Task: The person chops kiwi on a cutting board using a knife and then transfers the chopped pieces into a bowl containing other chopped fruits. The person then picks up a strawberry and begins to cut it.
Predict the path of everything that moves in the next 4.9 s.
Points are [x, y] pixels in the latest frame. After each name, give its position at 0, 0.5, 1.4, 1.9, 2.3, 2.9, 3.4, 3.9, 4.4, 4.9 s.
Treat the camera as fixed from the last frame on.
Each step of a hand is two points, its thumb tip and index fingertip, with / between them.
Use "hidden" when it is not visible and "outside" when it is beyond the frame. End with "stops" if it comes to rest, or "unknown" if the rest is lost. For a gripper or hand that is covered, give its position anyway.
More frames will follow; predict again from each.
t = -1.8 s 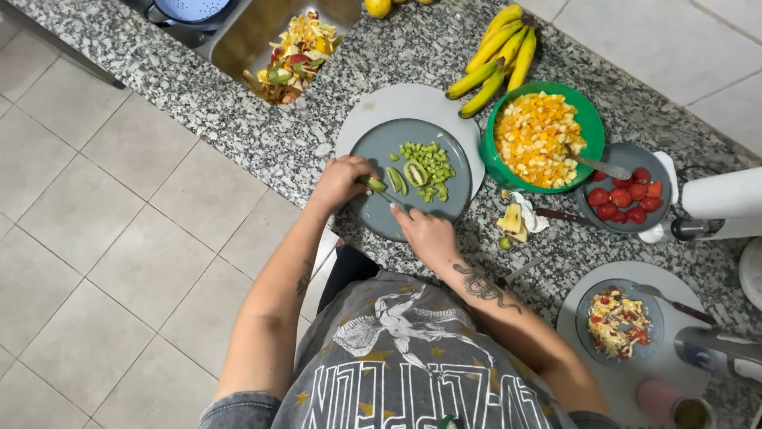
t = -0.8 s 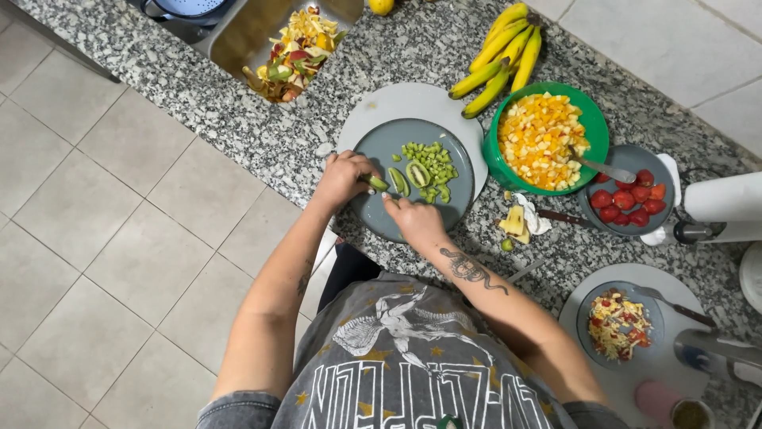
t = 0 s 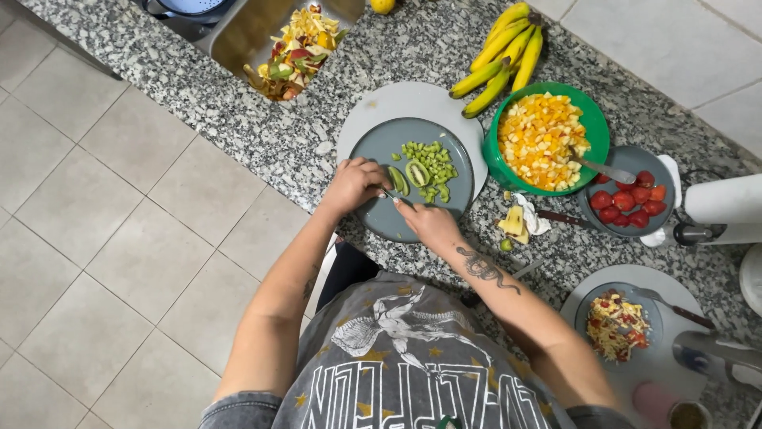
small kitchen knife: [395, 199] [417, 208] [403, 190] [400, 193] [399, 189] [397, 192] [394, 189] [386, 177] [404, 192] [393, 188]
left hand: [385, 197]/[388, 187] [377, 196]/[381, 179] [385, 188]/[383, 176] [386, 187]/[383, 176] [386, 187]/[381, 177] stops
right hand: [410, 217]/[399, 205] [429, 228]/[421, 216] [411, 214]/[405, 198] [410, 219]/[404, 203] [408, 213]/[403, 198] [406, 219]/[401, 203] [403, 213]/[399, 196] [395, 205]/[389, 186] [415, 216]/[410, 199] [402, 214]/[397, 197]

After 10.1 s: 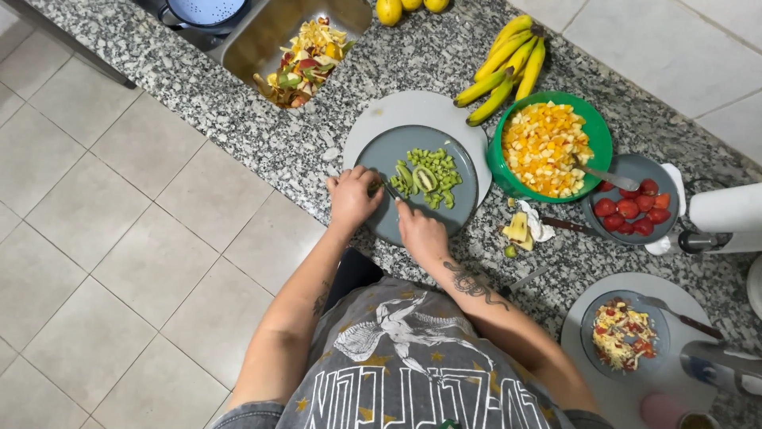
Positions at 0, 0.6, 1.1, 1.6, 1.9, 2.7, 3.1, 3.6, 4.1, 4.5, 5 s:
small kitchen knife: [395, 197] [401, 197] [394, 193] [405, 198] [392, 194] [409, 215] [398, 216] [416, 192] [402, 200] [395, 195] [402, 202]
peeled kiwi slice: [405, 176] [405, 176] [405, 176] [405, 176] [405, 176] [407, 179] [408, 180] [381, 184] [378, 188] [379, 189] hidden
left hand: [382, 192]/[376, 184] [371, 194]/[365, 180] [378, 190]/[374, 182] [377, 188]/[372, 180] [378, 188]/[373, 181] [400, 182]/[404, 171] [397, 187]/[401, 173] [381, 189]/[373, 184] [381, 193]/[376, 184] [382, 193]/[376, 185] [382, 192]/[383, 182]
right hand: [403, 220]/[400, 204] [411, 221]/[406, 204] [402, 218]/[397, 200] [413, 221]/[409, 204] [401, 218]/[396, 201] [417, 235]/[412, 220] [409, 234]/[402, 220] [422, 217]/[418, 202] [413, 225]/[407, 208] [403, 219]/[399, 200] [417, 226]/[407, 208]

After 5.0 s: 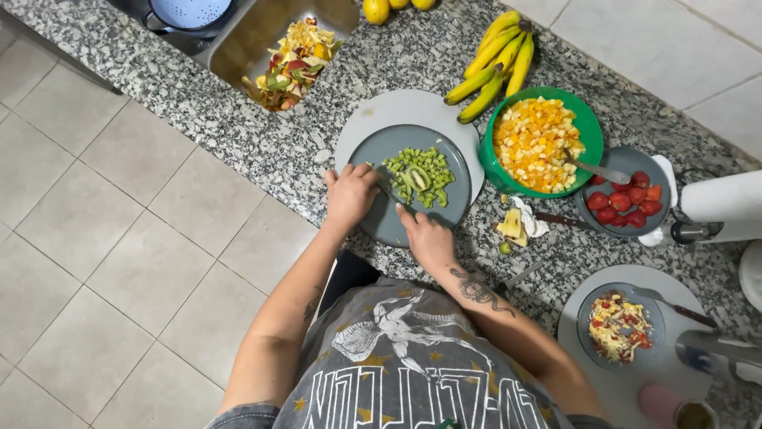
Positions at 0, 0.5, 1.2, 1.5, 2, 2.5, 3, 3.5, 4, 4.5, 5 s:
small kitchen knife: [395, 201] [402, 202] [453, 202] [437, 201] [396, 191] [395, 198] [390, 191] [391, 193] [400, 201] [381, 189] [391, 197]
left hand: [375, 192]/[376, 181] [386, 195]/[389, 190] [335, 87]/[347, 62] [349, 163]/[348, 158] [376, 189]/[372, 181] [374, 189]/[370, 180] [375, 190]/[373, 179] [375, 189]/[372, 180] stops
right hand: [411, 225]/[401, 207] [419, 221]/[408, 208] [466, 225]/[460, 206] [454, 225]/[442, 207] [410, 218]/[400, 198] [407, 226]/[398, 205] [400, 213]/[393, 196] [403, 218]/[396, 199] [410, 228]/[402, 208] [393, 214]/[385, 195] [402, 227]/[396, 204]

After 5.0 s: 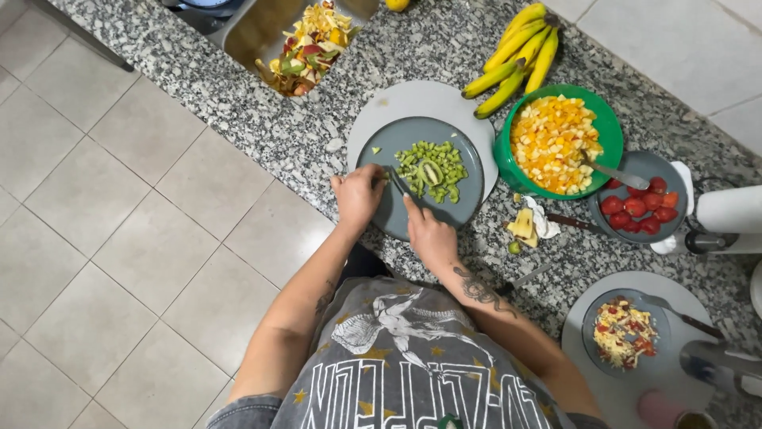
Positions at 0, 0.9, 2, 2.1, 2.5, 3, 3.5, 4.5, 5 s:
small kitchen knife: [405, 192] [398, 192] [398, 195] [408, 199] [447, 218] [450, 228] [453, 183] [446, 177] [441, 170]
kiwi chunk with white core: [431, 173] [431, 173] [431, 173] [431, 173] [433, 176] [426, 180] [415, 178] [423, 181] [429, 181]
left hand: [383, 184]/[381, 174] [380, 186]/[380, 180] [373, 178]/[374, 171] [386, 177]/[393, 174] [419, 186]/[431, 172] [419, 196]/[431, 169] [430, 196]/[429, 169] [425, 184]/[432, 170] [429, 177]/[437, 174]
right hand: [414, 222]/[409, 199] [410, 221]/[403, 199] [411, 223]/[403, 202] [421, 224]/[414, 205] [460, 239]/[452, 226] [457, 250]/[454, 232] [459, 195]/[458, 194] [435, 191]/[455, 183] [435, 186]/[453, 184]

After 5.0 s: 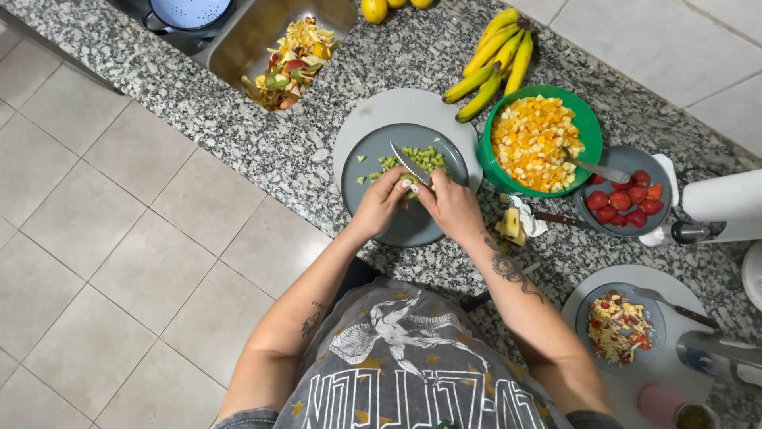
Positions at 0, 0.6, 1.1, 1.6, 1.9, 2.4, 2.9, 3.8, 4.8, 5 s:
small kitchen knife: [419, 173] [411, 174] [412, 173] [443, 178] [450, 196] [405, 232] [427, 197] [392, 201] [391, 208] [383, 202]
kiwi chunk with white core: [408, 184] [412, 189] [410, 189] [407, 188] [411, 189] [389, 160] [385, 195] [380, 194] stops
left hand: [407, 180]/[415, 177] [411, 177]/[414, 187] [427, 179]/[412, 187] [374, 109]/[345, 58] [410, 201]/[416, 180] [392, 170]/[392, 151] [382, 198]/[384, 201] [382, 209]/[372, 189] [369, 203]/[372, 185] [369, 201]/[371, 186]
right hand: [414, 189]/[433, 186] [416, 186]/[422, 195] [422, 192]/[433, 194] [442, 191]/[451, 194] [458, 211]/[460, 201] [417, 242]/[405, 227] [442, 217]/[432, 202] [401, 222]/[394, 206] [408, 229]/[397, 216] [398, 225]/[390, 212]

